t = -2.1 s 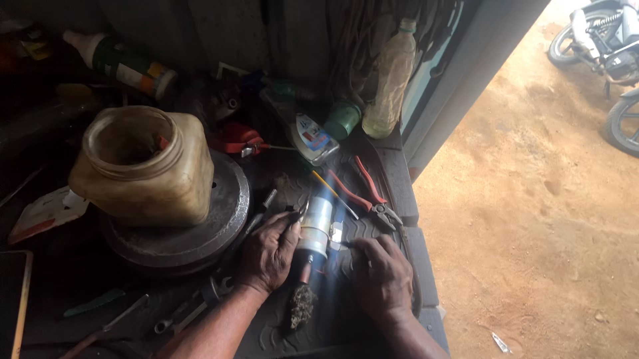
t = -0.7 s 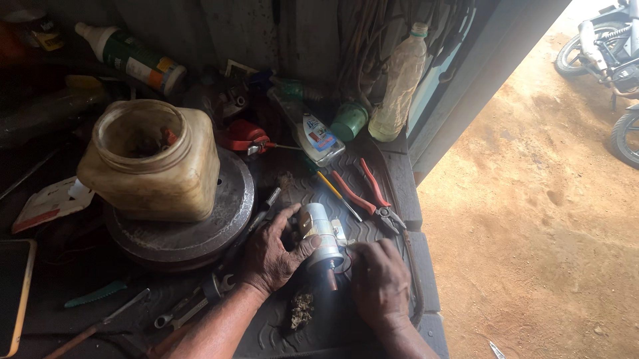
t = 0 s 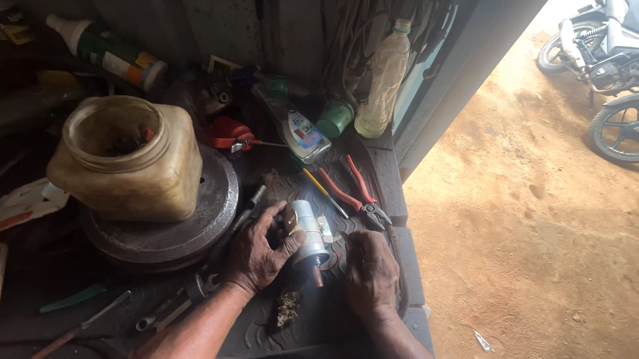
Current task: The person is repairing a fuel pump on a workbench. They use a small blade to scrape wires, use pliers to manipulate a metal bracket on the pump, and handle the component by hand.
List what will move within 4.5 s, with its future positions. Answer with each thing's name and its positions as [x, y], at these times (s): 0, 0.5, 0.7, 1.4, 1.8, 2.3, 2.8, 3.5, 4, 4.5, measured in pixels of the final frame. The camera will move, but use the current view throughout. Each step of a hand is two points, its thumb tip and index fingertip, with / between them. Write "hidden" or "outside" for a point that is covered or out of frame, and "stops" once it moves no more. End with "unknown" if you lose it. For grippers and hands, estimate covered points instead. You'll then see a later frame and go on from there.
left hand: [306, 237]/[283, 201] [302, 237]/[281, 205] [304, 235]/[284, 203] [301, 230]/[281, 200] [304, 236]/[284, 203] [306, 235]/[284, 203] [302, 234]/[284, 205] [301, 230]/[280, 197] [296, 227]/[278, 198] [291, 230]/[273, 197]
right hand: [354, 243]/[355, 240] [442, 245]/[435, 228] [458, 252]/[453, 236] [447, 273]/[448, 263] [363, 301]/[362, 292] [335, 316]/[330, 303] [311, 266]/[328, 269] [313, 269]/[323, 269] [341, 275]/[351, 265] [354, 284]/[351, 279]

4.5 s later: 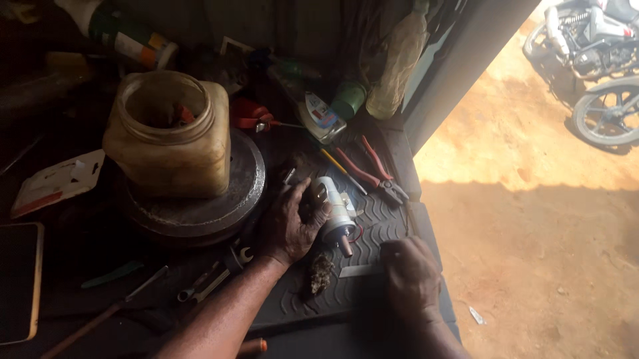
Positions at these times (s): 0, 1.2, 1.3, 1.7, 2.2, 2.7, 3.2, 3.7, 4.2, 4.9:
silver cylindrical fuel pump with bracket: [333, 208] [334, 224] [338, 224] [339, 220] [339, 219] [336, 216] [338, 216] [339, 216] [341, 215] [336, 219]
small flat metal blade: [360, 270] [400, 236] [399, 238] [387, 239] [376, 231] [366, 225] [362, 226] [363, 227] [364, 234] [360, 233]
left hand: [330, 208]/[306, 179] [331, 214]/[329, 186] [336, 220]/[318, 182] [346, 255]/[316, 204] [340, 252]/[318, 208] [341, 251]/[317, 209] [340, 252]/[318, 210] [341, 251]/[320, 210] [337, 251]/[321, 207] [335, 253]/[318, 209]
right hand: [389, 256]/[385, 252] [405, 246]/[401, 243] [403, 249]/[404, 237] [398, 245]/[400, 242] [388, 240]/[387, 236] [375, 230]/[377, 230] [373, 228]/[374, 228] [372, 227]/[375, 228] [373, 239]/[374, 238] [369, 239]/[371, 238]

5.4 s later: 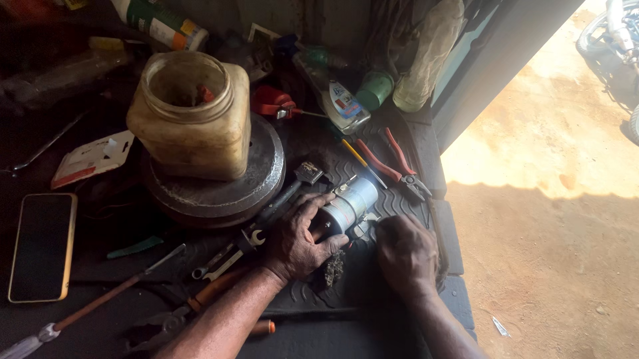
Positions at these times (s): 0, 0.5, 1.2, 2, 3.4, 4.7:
right hand: [382, 227]/[384, 227] [378, 238]/[377, 237] [377, 239]/[373, 233] [375, 234]/[368, 230] [464, 200]/[473, 194] [505, 233]/[500, 220]

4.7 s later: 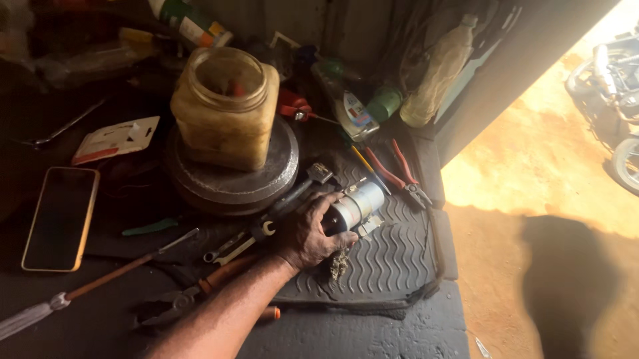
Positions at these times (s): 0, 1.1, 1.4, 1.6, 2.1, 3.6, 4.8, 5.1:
silver cylindrical fuel pump with bracket: [357, 205] [358, 208] [358, 207] [357, 207] [357, 205] [372, 222] [387, 229] [369, 225]
small flat metal blade: hidden [382, 218] [383, 218] [383, 220] hidden [419, 210] [432, 206] [426, 206]
left hand: [356, 238]/[338, 194] [351, 244]/[343, 198] [352, 243]/[344, 198] [353, 239]/[338, 197] [353, 237]/[337, 196] [337, 202]/[353, 222] [380, 227]/[355, 209] [364, 211]/[342, 200]
right hand: [501, 244]/[498, 231] [389, 217]/[392, 218] [390, 219]/[395, 217] [395, 224]/[394, 222] [392, 224]/[393, 224] [421, 219]/[423, 216] [432, 213]/[433, 210] [428, 214]/[430, 209]

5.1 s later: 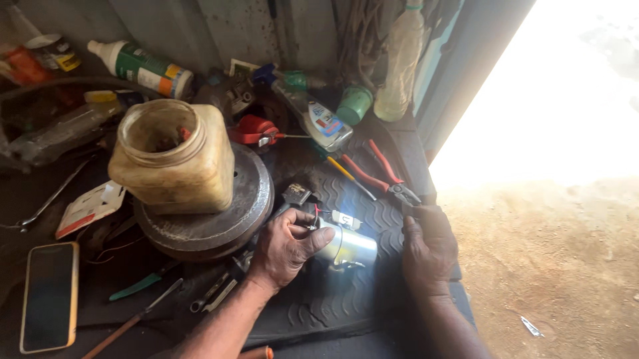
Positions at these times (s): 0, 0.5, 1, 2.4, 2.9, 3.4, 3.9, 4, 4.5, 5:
silver cylindrical fuel pump with bracket: [345, 246] [350, 255] [351, 239] [338, 235] [337, 236] [337, 236] [337, 232] stops
small flat metal blade: [407, 209] [406, 209] [398, 206] [369, 236] [371, 239] [366, 241] [366, 230] [370, 228] [367, 218] [364, 230]
left hand: [333, 236]/[317, 223] [347, 228]/[341, 209] [376, 264]/[325, 196] [339, 216]/[339, 196] [338, 216]/[340, 195] [338, 214]/[339, 194] [338, 212]/[339, 193] [337, 212]/[337, 192] [335, 213]/[334, 197] [338, 220]/[337, 199]
right hand: [411, 218]/[412, 212] [406, 218]/[412, 204] [403, 216]/[405, 209] [379, 239]/[379, 236] [379, 237]/[379, 236] [374, 246]/[374, 243] [376, 232]/[376, 227] [376, 229]/[377, 223] [375, 224]/[373, 219] [370, 236]/[375, 226]

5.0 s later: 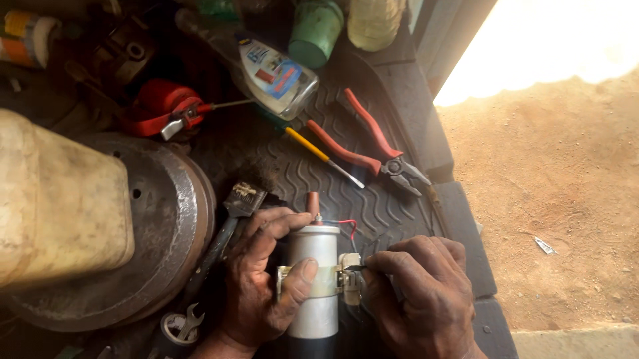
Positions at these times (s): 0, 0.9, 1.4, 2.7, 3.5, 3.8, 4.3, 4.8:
silver cylindrical fuel pump with bracket: [313, 280] [309, 283] [305, 284] [305, 285] [306, 278] [308, 285] [316, 287] [321, 292]
small flat metal blade: [356, 268] [358, 281] [349, 275] [346, 275] [353, 265] [364, 298] [377, 309] [391, 320]
left hand: [311, 267]/[307, 220] [311, 269]/[304, 220] [308, 267]/[304, 221] [310, 270]/[303, 223] [299, 253]/[296, 216] [303, 260]/[301, 221] [311, 262]/[306, 226] [317, 266]/[313, 225]
right hand: [367, 275]/[372, 264] [362, 277]/[370, 274] [358, 275]/[365, 270] [355, 278]/[358, 276] [370, 267]/[366, 263] [375, 302]/[372, 297] [401, 315]/[403, 313] [412, 326]/[408, 318]

